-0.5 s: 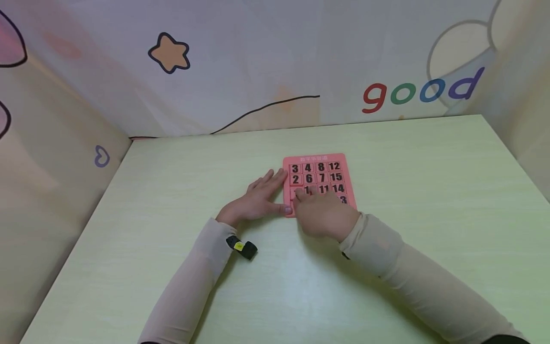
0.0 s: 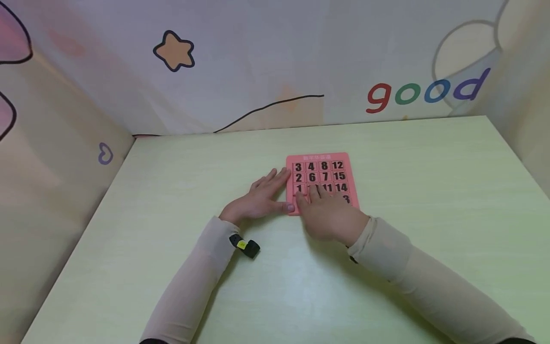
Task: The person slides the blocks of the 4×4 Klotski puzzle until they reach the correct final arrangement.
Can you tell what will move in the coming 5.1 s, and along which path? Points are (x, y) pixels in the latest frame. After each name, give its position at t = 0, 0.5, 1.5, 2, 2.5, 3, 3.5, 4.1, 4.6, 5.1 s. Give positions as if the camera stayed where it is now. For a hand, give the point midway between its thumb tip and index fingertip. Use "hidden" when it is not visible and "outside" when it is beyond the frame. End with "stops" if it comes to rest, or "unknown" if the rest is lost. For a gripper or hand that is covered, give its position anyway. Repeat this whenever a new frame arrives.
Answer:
pink tile number 5: hidden (313, 201) (301, 200) stops
pink tile number 9: hidden (328, 200) (328, 200) (327, 199) (313, 200) stops
pink tile number 13: (345, 199) (345, 199) (345, 199) (345, 199) (341, 199) (337, 200) (328, 201) hidden hidden (329, 199)
pink tile number 14: (342, 187) (342, 187) (342, 187) (342, 187) (342, 187) (342, 187) (342, 187) (341, 190) (343, 199) (343, 199)
right hand: (301, 204) (298, 216) (300, 213) (322, 217) (316, 218) (323, 218) (321, 214) (325, 209) (329, 206) (329, 199)

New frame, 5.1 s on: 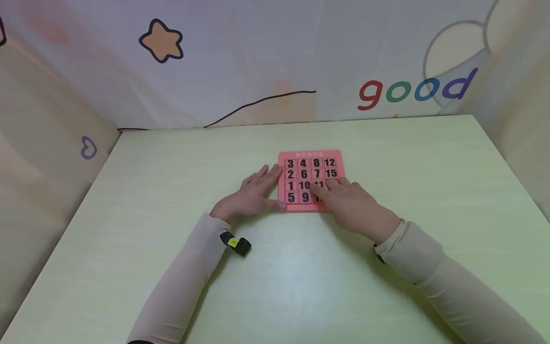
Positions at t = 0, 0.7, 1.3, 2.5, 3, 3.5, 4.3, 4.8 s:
right hand: (320, 196) (322, 189) (320, 192) (319, 187) (319, 185) (313, 187) stops

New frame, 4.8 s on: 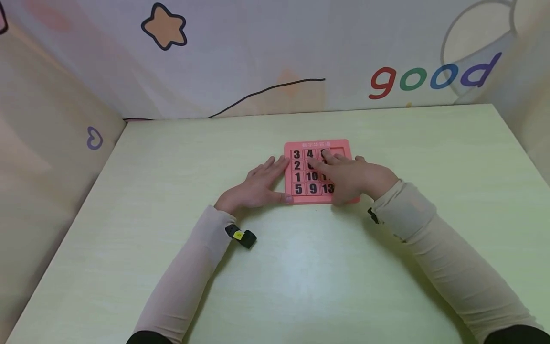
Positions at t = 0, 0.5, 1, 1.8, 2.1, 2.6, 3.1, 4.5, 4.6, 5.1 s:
pink tile number 1: (298, 177) (298, 177) (298, 177) (298, 177) (298, 177) (298, 177) (298, 177) (298, 168) stops
pink tile number 3: (297, 155) (297, 155) (297, 155) (297, 155) (298, 154) (311, 154) stops
pink tile number 4: (310, 154) (310, 154) (311, 154) (323, 153) stops
pink tile number 8: (324, 153) (334, 153) stops
right hand: (321, 181) (325, 180) (309, 181) (306, 180) (298, 182) (301, 182) (293, 183) (299, 186) stops

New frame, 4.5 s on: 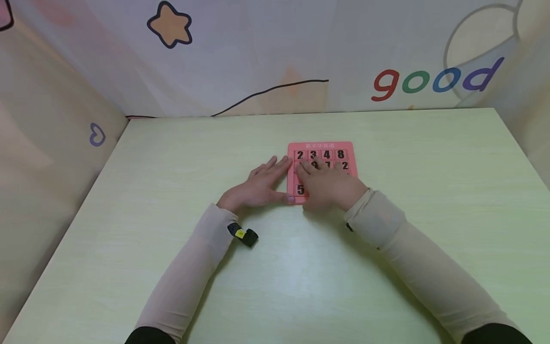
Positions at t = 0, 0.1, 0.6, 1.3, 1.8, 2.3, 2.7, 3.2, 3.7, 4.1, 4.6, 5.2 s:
pink tile number 5: (301, 190) (301, 190) (301, 189) (301, 188) (301, 178) stops
pink tile number 9: hidden hidden hidden hidden hidden hidden (314, 189) (304, 189) stops
pink tile number 13: (330, 188) (330, 188) (330, 188) (330, 188) (330, 188) (330, 188) (330, 188) (330, 188) (330, 188) (330, 189) (316, 189) (316, 189)
right hand: (301, 186) (300, 185) (300, 187) (302, 201) (302, 190) (309, 193) (311, 199) (300, 199) (296, 197) (304, 202) (294, 202) (296, 203)

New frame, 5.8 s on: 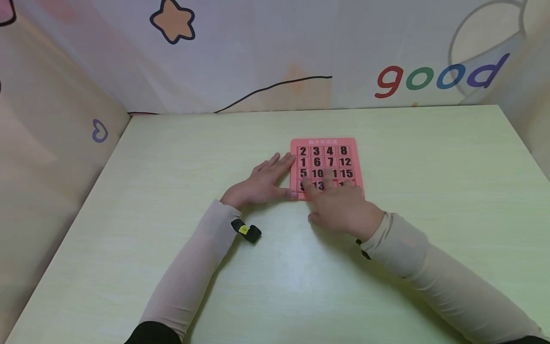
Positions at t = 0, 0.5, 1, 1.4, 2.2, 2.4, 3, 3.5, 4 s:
pink tile number 8: (344, 150) (344, 150) (344, 150) (344, 150) (344, 150) (344, 150) (344, 150) (344, 152) (346, 162)
pink tile number 12: (345, 161) (345, 161) (345, 161) (345, 161) (346, 162) (346, 163) (347, 172) hidden hidden
pink tile number 14: (346, 185) (334, 186) hidden hidden (334, 186) stops
right hand: (307, 196) (297, 201) (325, 183) (324, 181) stops

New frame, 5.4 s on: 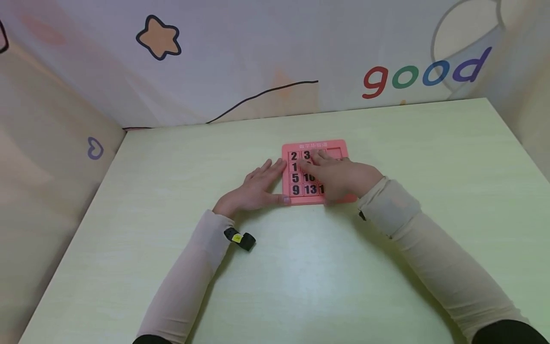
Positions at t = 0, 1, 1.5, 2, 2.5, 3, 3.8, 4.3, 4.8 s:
pink tile number 2: (294, 156) (294, 156) (294, 156) (294, 156) (294, 156) (294, 156) (294, 156) (295, 156) (307, 155)
pink tile number 3: (307, 155) (307, 155) (307, 154) (320, 154) stops
pink tile number 4: (321, 154) (333, 152) stops
right hand: (312, 181) (314, 181) (303, 184) (309, 181) (293, 182) (298, 182) (303, 179) (286, 181) (292, 180)

